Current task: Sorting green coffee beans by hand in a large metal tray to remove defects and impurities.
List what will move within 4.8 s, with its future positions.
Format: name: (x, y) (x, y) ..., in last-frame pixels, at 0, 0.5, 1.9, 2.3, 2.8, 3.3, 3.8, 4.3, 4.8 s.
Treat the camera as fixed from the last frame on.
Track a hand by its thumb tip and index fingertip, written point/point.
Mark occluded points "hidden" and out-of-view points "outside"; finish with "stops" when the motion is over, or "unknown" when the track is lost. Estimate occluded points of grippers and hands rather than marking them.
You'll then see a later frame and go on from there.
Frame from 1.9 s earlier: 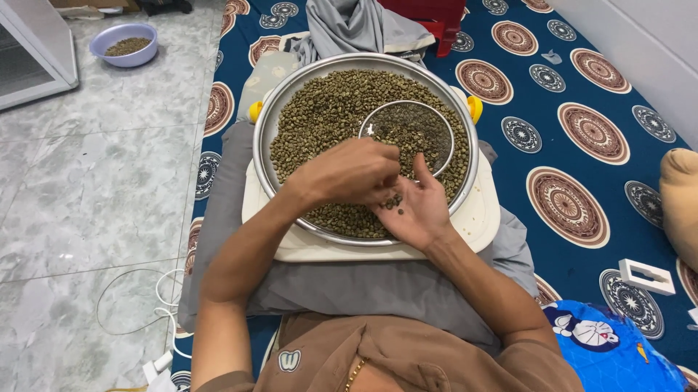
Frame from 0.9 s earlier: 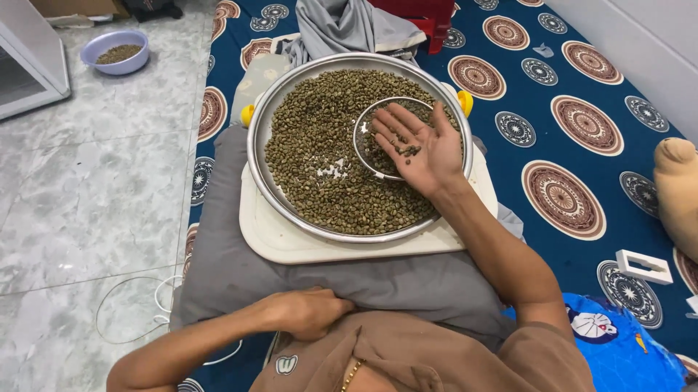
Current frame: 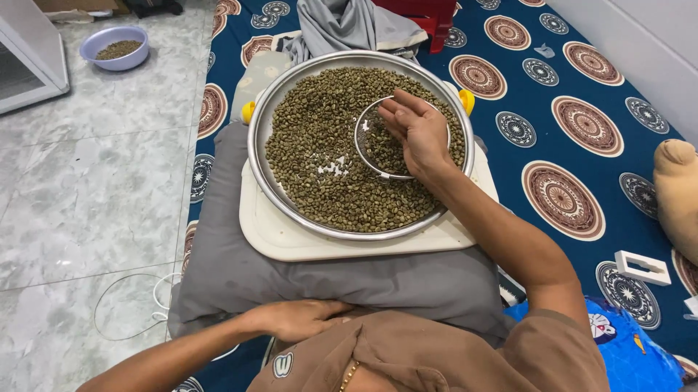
small round metal mesh strainer: (402, 137) (401, 138) (387, 106) (387, 115) stops
handful of green coffee beans: hidden hidden (329, 172) (337, 166) (367, 166) (376, 179) (384, 182) stops
left hand: (344, 321)/(352, 312) (331, 334)/(351, 320) (369, 168)/(339, 149) (350, 165)/(336, 170) (383, 146)/(374, 153) (356, 141)/(367, 142) (347, 147)/(352, 144) (365, 185)/(366, 183) (363, 193)/(371, 195)
right hand: (398, 113)/(395, 94) (394, 109)/(400, 74) (382, 140)/(382, 137) (414, 214)/(416, 108) (379, 144)/(350, 147) (395, 155)/(367, 152) (401, 157)/(370, 153) stops

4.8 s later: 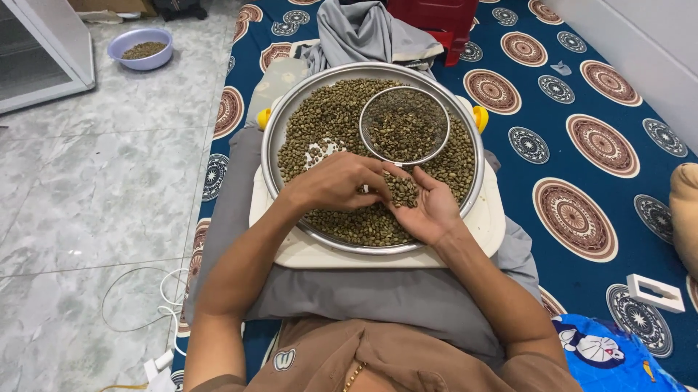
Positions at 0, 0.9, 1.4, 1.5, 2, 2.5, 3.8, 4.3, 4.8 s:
left hand: (379, 198)/(386, 201) (396, 204)/(398, 203) (396, 196)/(401, 195) (402, 174)/(408, 174) (377, 177)/(383, 176) (383, 177)/(390, 178) (382, 194)/(389, 191) (378, 187)/(385, 189) (386, 197)/(390, 196)

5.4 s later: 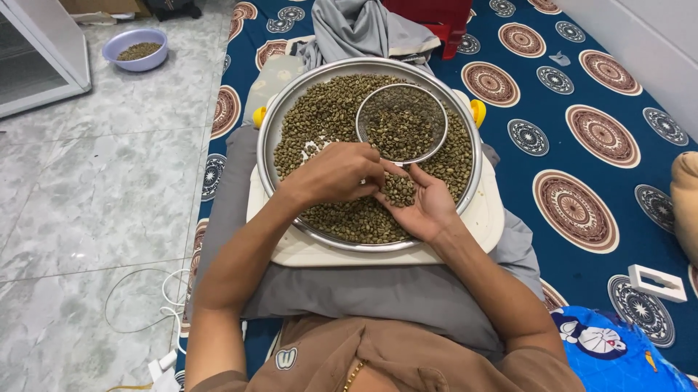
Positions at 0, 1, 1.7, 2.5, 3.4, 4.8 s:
left hand: (374, 188)/(376, 186) (374, 189)/(380, 187) (370, 198)/(379, 197) (373, 185)/(380, 185) (382, 169)/(390, 169) (373, 195)/(377, 195)

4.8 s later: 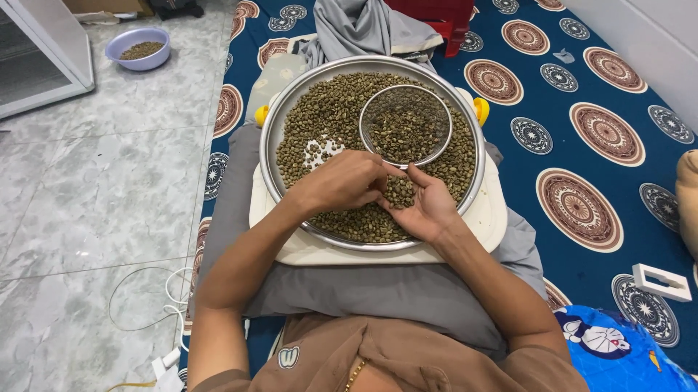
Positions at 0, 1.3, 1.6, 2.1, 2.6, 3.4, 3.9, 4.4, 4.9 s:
left hand: (375, 194)/(379, 194) (388, 198)/(389, 198) (386, 194)/(389, 195) (394, 197)/(396, 193) (380, 209)/(384, 209) (393, 211)/(398, 208) (404, 206)/(403, 202) (392, 148)/(390, 147) (396, 204)/(396, 203)
right hand: (417, 167)/(386, 167) (422, 162)/(387, 162) (422, 161)/(387, 160) (421, 159)/(387, 159) (419, 158)/(382, 159) (419, 155)/(376, 155) (421, 155)/(396, 165) (425, 161)/(388, 162) (425, 157)/(379, 159)

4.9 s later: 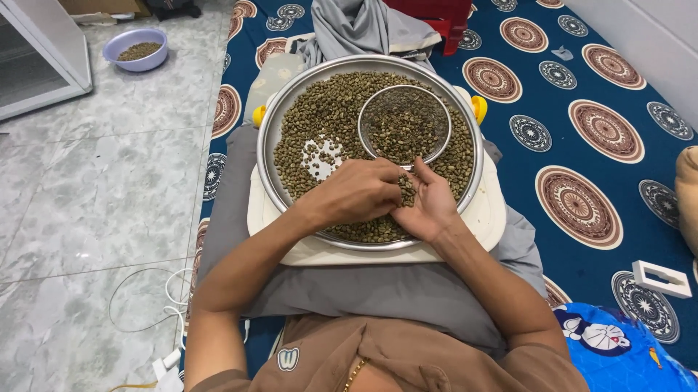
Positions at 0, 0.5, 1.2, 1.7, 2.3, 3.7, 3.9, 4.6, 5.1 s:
left hand: (394, 202)/(395, 201) (378, 161)/(380, 162) (384, 175)/(385, 178) (377, 179)/(382, 180) (378, 178)/(376, 177) (378, 178)/(381, 178) (370, 186)/(374, 185) (385, 170)/(387, 169) (384, 168)/(385, 168)

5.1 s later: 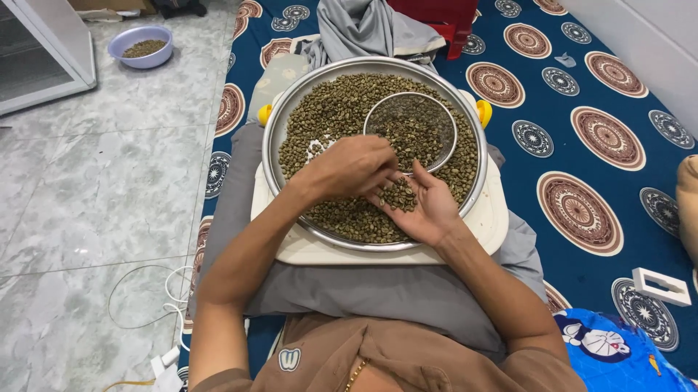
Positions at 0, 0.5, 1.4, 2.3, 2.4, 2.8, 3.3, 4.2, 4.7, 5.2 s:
left hand: (388, 169)/(389, 170) (398, 178)/(401, 179) (385, 184)/(388, 183) (391, 185)/(391, 184) (389, 190)/(390, 189) (392, 178)/(392, 172) (390, 192)/(395, 190) (387, 200)/(394, 199) (379, 175)/(386, 177) (368, 191)/(373, 189)
right hand: (421, 159)/(383, 167) (423, 156)/(383, 165) (422, 155)/(373, 171) (425, 152)/(370, 174) (426, 153)/(371, 174) (425, 155)/(374, 173) stops

